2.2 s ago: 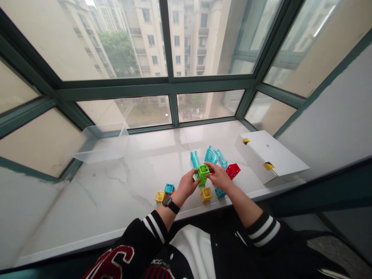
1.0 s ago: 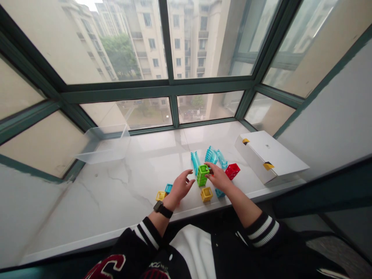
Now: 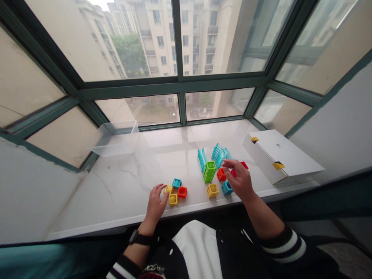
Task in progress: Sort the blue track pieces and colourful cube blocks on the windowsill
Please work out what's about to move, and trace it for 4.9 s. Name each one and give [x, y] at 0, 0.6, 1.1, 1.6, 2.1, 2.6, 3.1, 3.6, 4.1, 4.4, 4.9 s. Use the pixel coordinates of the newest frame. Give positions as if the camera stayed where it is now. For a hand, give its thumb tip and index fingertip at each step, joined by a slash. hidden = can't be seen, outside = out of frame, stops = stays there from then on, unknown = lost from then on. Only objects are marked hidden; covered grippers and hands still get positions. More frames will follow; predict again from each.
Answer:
orange cube block: [183, 192] [183, 192] [184, 194] [191, 185] [202, 182] [200, 185] [204, 189] [232, 175] [227, 168] [225, 170] [224, 169]
left hand: [166, 192]/[166, 186] [177, 184]/[177, 179] [180, 185]/[179, 181] [181, 185]/[181, 182] [184, 186]/[186, 187] [197, 195]/[194, 178] [203, 196]/[201, 183] [213, 195]/[216, 183] [195, 190]/[197, 186] [182, 190]/[183, 188] [180, 190]/[181, 188]
right hand: [226, 168]/[223, 161] [190, 198]/[186, 190] [186, 198]/[185, 192] [193, 190]/[192, 182] [205, 188]/[203, 177] [203, 191]/[201, 179] [208, 193]/[203, 181] [236, 180]/[232, 168] [234, 173]/[225, 164] [232, 172]/[222, 164] [231, 173]/[222, 164]

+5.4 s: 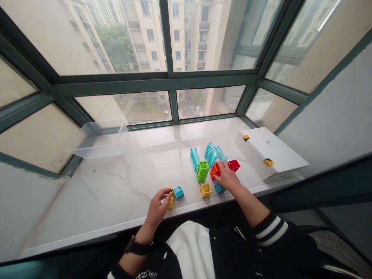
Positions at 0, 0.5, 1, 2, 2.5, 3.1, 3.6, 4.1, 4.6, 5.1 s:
blue cube block: [178, 192] [178, 192] [178, 192] [178, 192] [178, 192] [179, 199] [181, 195] [186, 187] [185, 192] [196, 190]
left hand: [171, 194]/[173, 192] [171, 194]/[172, 193] [169, 195]/[172, 193] [164, 197]/[165, 191] [172, 205]/[172, 191] [173, 206]/[175, 197] [174, 204]/[175, 195] [177, 197]/[177, 184] [182, 195]/[181, 185] [191, 197]/[190, 185]
right hand: [217, 175]/[215, 162] [215, 173]/[216, 164] [215, 173]/[216, 164] [217, 172]/[218, 160] [217, 173]/[212, 170] [182, 205]/[178, 194] [185, 201]/[179, 192] [189, 194]/[189, 182] [190, 200]/[186, 184] [195, 197]/[195, 179]

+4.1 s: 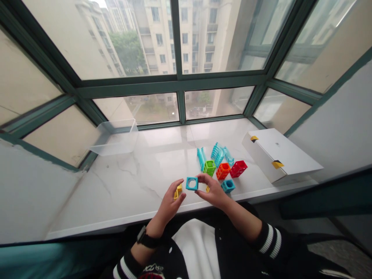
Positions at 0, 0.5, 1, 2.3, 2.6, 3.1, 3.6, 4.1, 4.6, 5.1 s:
blue cube block: [192, 184] [192, 189] [203, 187] [231, 182] stops
left hand: [184, 193]/[184, 181] [188, 191]/[188, 183] [197, 193]/[197, 183] [191, 191]/[192, 188] [191, 191]/[192, 188] [190, 191]/[191, 189] [176, 188]/[175, 185] [176, 189]/[176, 187] stops
right hand: [196, 191]/[196, 180] [197, 196]/[193, 181] [201, 194]/[201, 176] [227, 188]/[230, 178] [225, 189]/[228, 180] [225, 188]/[228, 182] [226, 188]/[229, 181] [226, 189]/[229, 179] [230, 168]/[229, 161] [223, 168]/[223, 164]

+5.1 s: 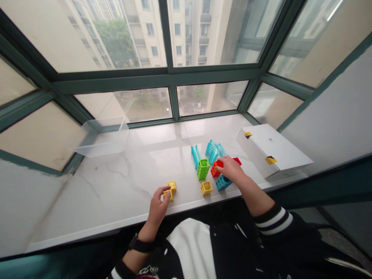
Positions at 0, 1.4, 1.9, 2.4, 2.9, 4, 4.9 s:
yellow cube block: [172, 186] [180, 187] [189, 183] [191, 184] [187, 188] [191, 194] [213, 181]
left hand: [169, 191]/[170, 189] [177, 199]/[178, 186] [174, 196]/[170, 183] [180, 196]/[176, 182] [188, 196]/[184, 189] [187, 194]/[188, 191] [205, 193]/[202, 184]
right hand: [218, 166]/[217, 162] [184, 197]/[179, 181] [191, 191]/[187, 179] [190, 193]/[191, 182] [186, 197]/[188, 188] [197, 199]/[192, 186] [218, 184]/[214, 175]

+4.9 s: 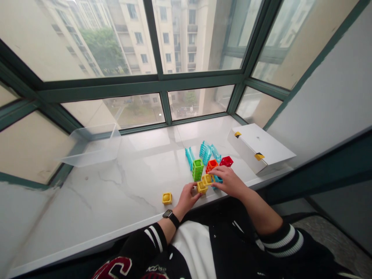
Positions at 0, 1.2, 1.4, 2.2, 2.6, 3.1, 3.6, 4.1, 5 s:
yellow cube block: [208, 180] [202, 183] [202, 183] [201, 183] [202, 182] [201, 184] stops
yellow cube block: [167, 198] [167, 198] [167, 198] [167, 198] [167, 198] [167, 198] [165, 198] [163, 192] [171, 196]
left hand: [201, 194]/[198, 185] [200, 194]/[199, 185] [200, 194]/[199, 185] [200, 195]/[199, 185] [200, 194]/[199, 186] [172, 197]/[171, 185] [166, 203]/[165, 193] [163, 195]/[162, 188] [175, 199]/[171, 189]
right hand: [212, 183]/[208, 175] [206, 187]/[203, 179] [206, 187]/[202, 179] [206, 187]/[202, 179] [206, 187]/[203, 179] [206, 186]/[203, 179] [207, 185]/[203, 178] [202, 181]/[198, 177] [179, 200]/[172, 190]

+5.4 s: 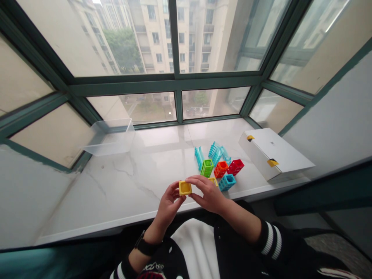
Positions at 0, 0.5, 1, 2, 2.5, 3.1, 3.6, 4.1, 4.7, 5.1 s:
yellow cube block: [185, 188] [193, 188] [224, 174] [214, 181] stops
left hand: [184, 195]/[180, 183] [189, 199]/[185, 185] [207, 200]/[204, 185] [205, 195]/[205, 187] [205, 195]/[205, 187] [207, 194]/[206, 185] [207, 194]/[206, 185] [203, 195]/[201, 183] [167, 187]/[167, 184] [168, 187]/[169, 185]
right hand: [190, 193]/[185, 182] [200, 192]/[194, 180] [230, 180]/[227, 169] [219, 183]/[215, 174] [219, 184]/[214, 175] [219, 184]/[214, 174] [222, 181]/[219, 170] [236, 178]/[235, 171] [227, 183]/[225, 174] [224, 166]/[223, 159]

